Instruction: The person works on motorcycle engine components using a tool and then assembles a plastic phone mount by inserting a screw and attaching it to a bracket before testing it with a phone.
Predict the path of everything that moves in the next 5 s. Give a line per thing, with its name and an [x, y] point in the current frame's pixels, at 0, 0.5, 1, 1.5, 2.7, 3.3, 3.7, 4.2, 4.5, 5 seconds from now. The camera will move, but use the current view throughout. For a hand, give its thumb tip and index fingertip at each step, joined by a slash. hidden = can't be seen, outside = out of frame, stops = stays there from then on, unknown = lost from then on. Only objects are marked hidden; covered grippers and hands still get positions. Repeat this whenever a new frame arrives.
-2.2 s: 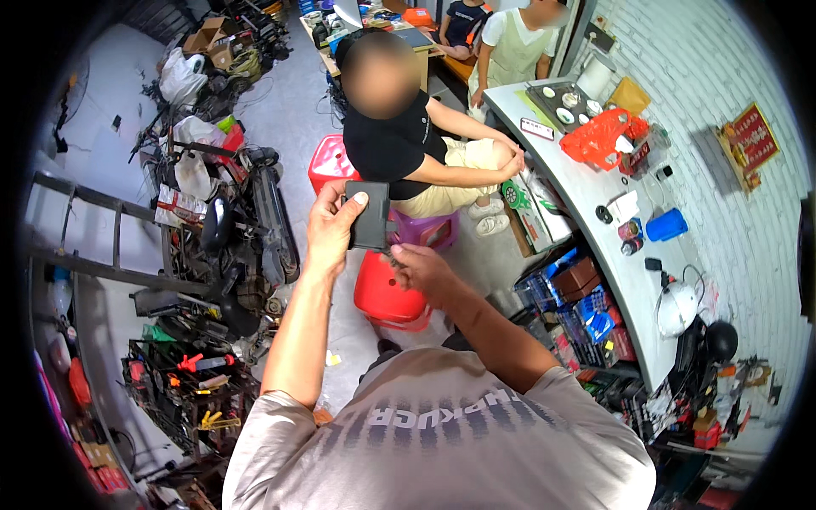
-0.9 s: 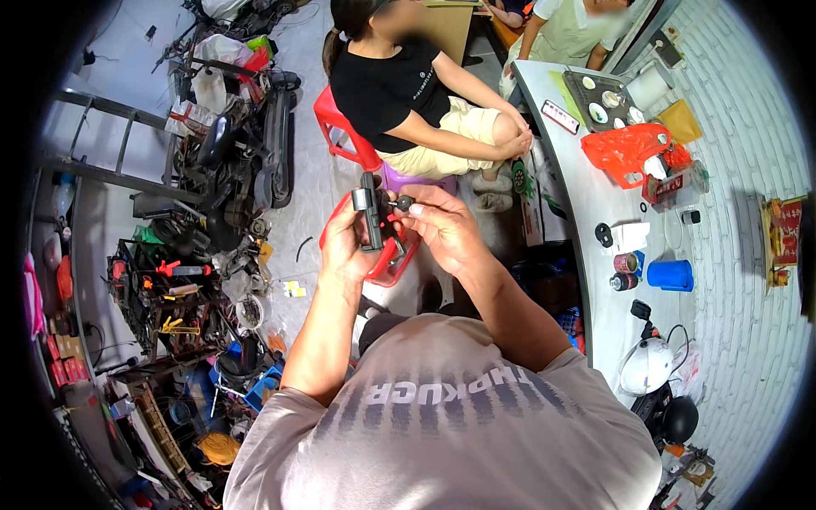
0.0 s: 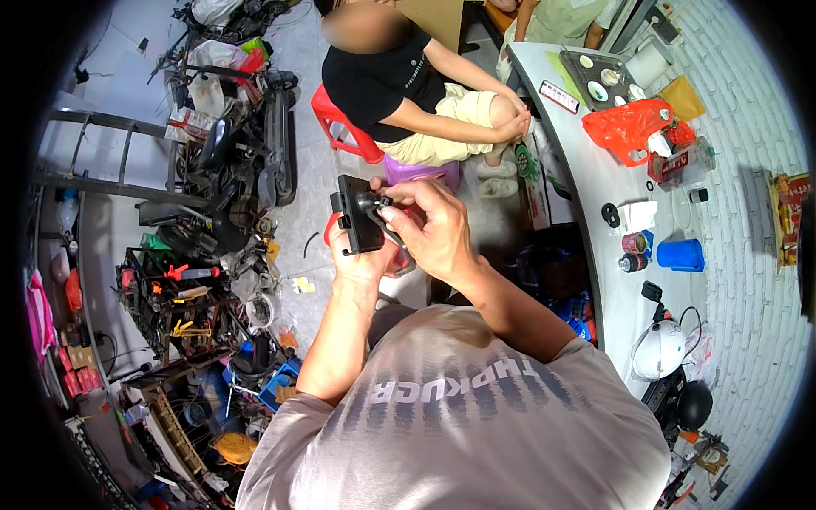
black phone mount with bracket arm: [358, 214] [360, 223] [358, 225] [345, 235] [360, 235] [349, 234] [351, 233] [357, 230] [363, 230] [357, 223]
small black knob nut: [383, 201] [383, 213] [385, 216] [415, 209] [390, 222] [389, 225] [391, 223] [400, 211] [396, 214] [391, 211]
left hand: [346, 203]/[374, 184] [350, 210]/[379, 190] [343, 214]/[377, 189] [321, 214]/[349, 187] [338, 214]/[369, 192] [326, 220]/[355, 195] [331, 218]/[358, 193] [340, 214]/[366, 190] [341, 207]/[368, 188] [334, 203]/[363, 180]
right hand: [394, 212]/[394, 193] [387, 228]/[393, 206] [390, 231]/[394, 208] [422, 221]/[417, 198] [388, 236]/[392, 212] [383, 239]/[380, 218] [383, 234]/[381, 215] [404, 224]/[399, 200] [396, 227]/[396, 205] [396, 218]/[397, 205]

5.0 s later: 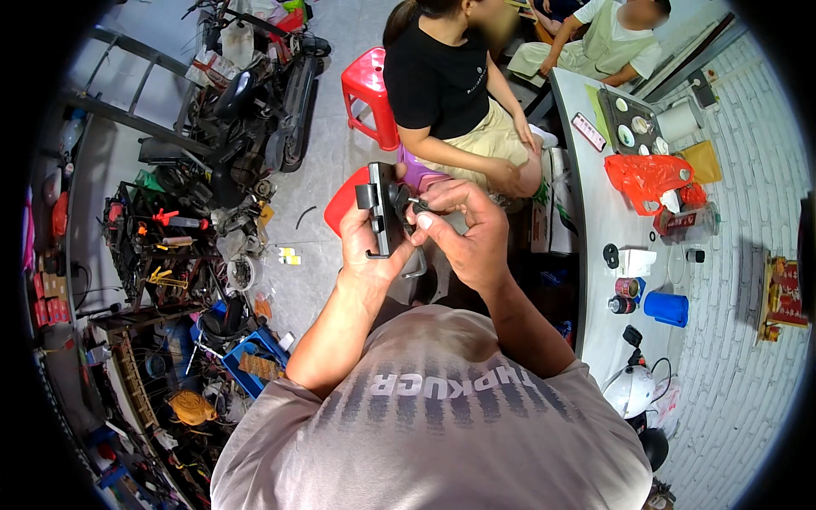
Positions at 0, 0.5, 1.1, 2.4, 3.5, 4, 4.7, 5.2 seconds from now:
black phone mount with bracket arm: [381, 210] [378, 211] [379, 218] [396, 225] [366, 228] [380, 237] [330, 234] [337, 236]
small black knob nut: [420, 207] [425, 198] [424, 205] [433, 212] [468, 233] [468, 233] [468, 233] [448, 251]
left hand: [363, 184]/[398, 168] [363, 185]/[396, 171] [361, 190]/[390, 180] [376, 193]/[396, 193] [359, 209]/[386, 195] [378, 213]/[402, 212] [324, 223]/[335, 221] [328, 226]/[336, 223]
right hand: [426, 216]/[432, 203] [424, 213]/[430, 196] [423, 215]/[424, 201] [437, 222]/[437, 216] [514, 237]/[510, 245] [497, 284]/[498, 294] [477, 256]/[489, 253] [459, 252]/[462, 252]

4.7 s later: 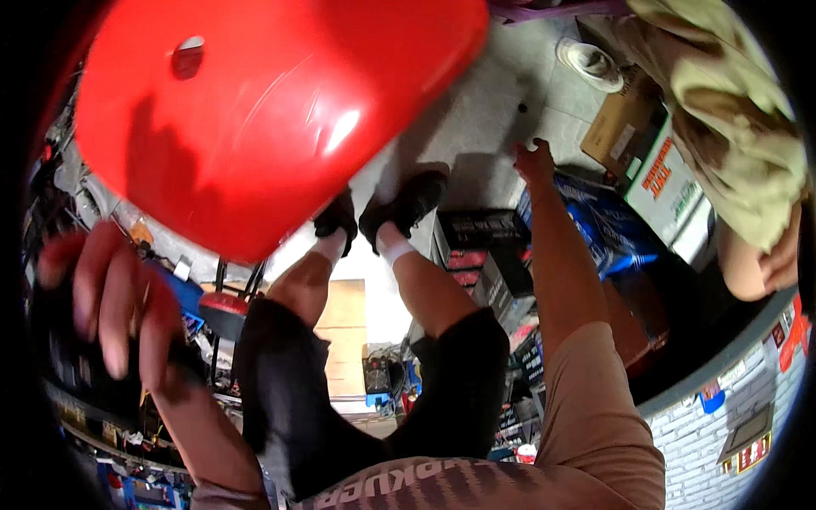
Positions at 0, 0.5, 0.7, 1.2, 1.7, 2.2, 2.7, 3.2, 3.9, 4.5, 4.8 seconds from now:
black phone mount with bracket arm: [83, 351] [104, 377] [140, 492] hidden hidden hidden hidden hidden hidden hidden hidden
small black knob nut: [523, 108] [469, 133] [487, 207] hidden hidden hidden hidden hidden hidden hidden hidden
left hand: [52, 280]/[64, 274] [60, 308]/[65, 301] unknown
right hand: [512, 143]/[531, 139] [479, 123]/[481, 121] [482, 190]/[463, 165] unknown

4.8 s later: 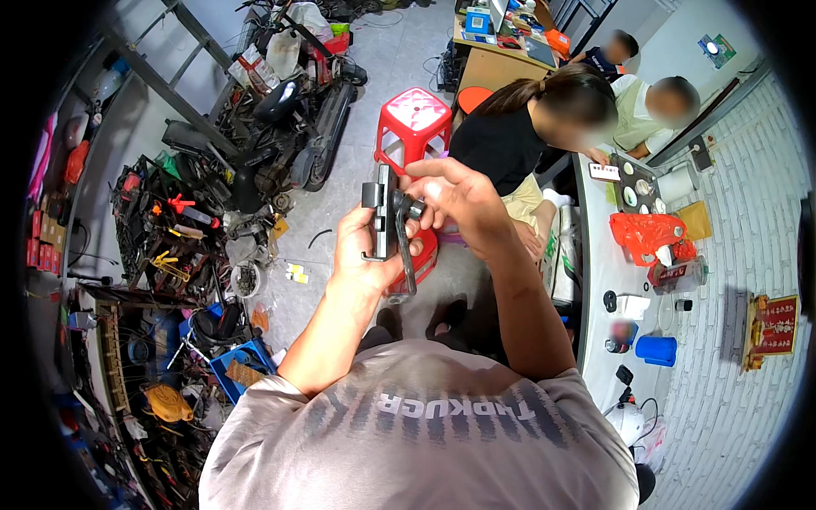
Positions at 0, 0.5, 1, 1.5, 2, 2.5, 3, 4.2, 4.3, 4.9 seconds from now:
black phone mount with bracket arm: [383, 212] [385, 217] [388, 216] [366, 219] [361, 209] [375, 220] [382, 228] [393, 214] stops
small black knob nut: [416, 209] [416, 215] [416, 213] [395, 217] [391, 208] [406, 217] [415, 220] [419, 211] [420, 210] hidden
left hand: [372, 197]/[402, 186] [368, 198]/[401, 193] [375, 188]/[398, 185] [364, 178]/[380, 181] [355, 162]/[374, 168] [370, 174]/[392, 180] [379, 183]/[405, 191] [388, 198]/[412, 194] [392, 198]/[415, 191] [394, 189]/[411, 194]
right hand: [429, 192]/[414, 175] [425, 207]/[411, 185] [423, 218]/[425, 192] [392, 227]/[398, 213] [383, 230]/[400, 196] [400, 238]/[417, 206] [411, 236]/[422, 212] [424, 210]/[421, 211] stops

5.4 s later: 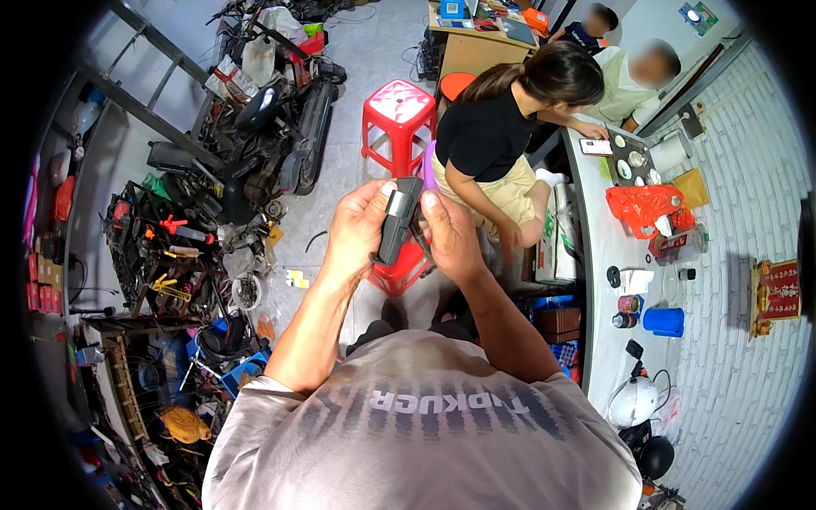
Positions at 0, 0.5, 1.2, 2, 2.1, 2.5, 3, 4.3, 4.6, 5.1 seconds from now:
black phone mount with bracket arm: [400, 219] [452, 208] [478, 214] [484, 222] [485, 220] [488, 204] [455, 147] [371, 148] [434, 186] [458, 177]
left hand: [392, 185]/[409, 189] [425, 181]/[438, 183] [432, 205]/[438, 242] [442, 206]/[442, 243] [445, 204]/[443, 239] [445, 186]/[441, 220] [408, 153]/[426, 184] [337, 160]/[347, 180] [390, 186]/[406, 210] [371, 232]/[388, 240]
right hand: [428, 196]/[422, 215] [486, 187]/[461, 191] [493, 184]/[478, 177] [499, 188]/[493, 178] [500, 189]/[497, 177] [501, 185]/[513, 153] [441, 188]/[495, 153] [471, 278]/[473, 271] [420, 217]/[442, 189] [440, 202]/[461, 186]

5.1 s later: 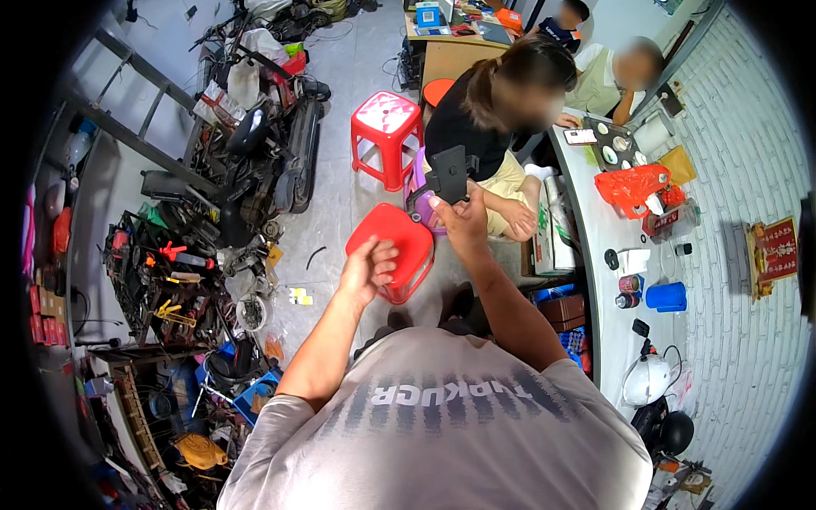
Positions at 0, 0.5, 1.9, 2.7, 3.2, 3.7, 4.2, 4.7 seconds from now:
black phone mount with bracket arm: [449, 175] [417, 179] [459, 226] [485, 246] [478, 255] [494, 304] [522, 356] [518, 387]
left hand: [371, 238]/[388, 244] [391, 212]/[399, 220] [411, 229]/[412, 241] [420, 233]/[429, 215] [452, 271]/[455, 252] [481, 315]/[488, 310] [530, 354]/[532, 348] [538, 389]/[534, 384]
right hand: [435, 200]/[453, 183] [450, 263]/[472, 236] [481, 226]/[462, 223] [508, 248]/[491, 224] [514, 252]/[483, 259] [532, 307]/[512, 312] [536, 353]/[529, 353] [548, 382]/[545, 382]

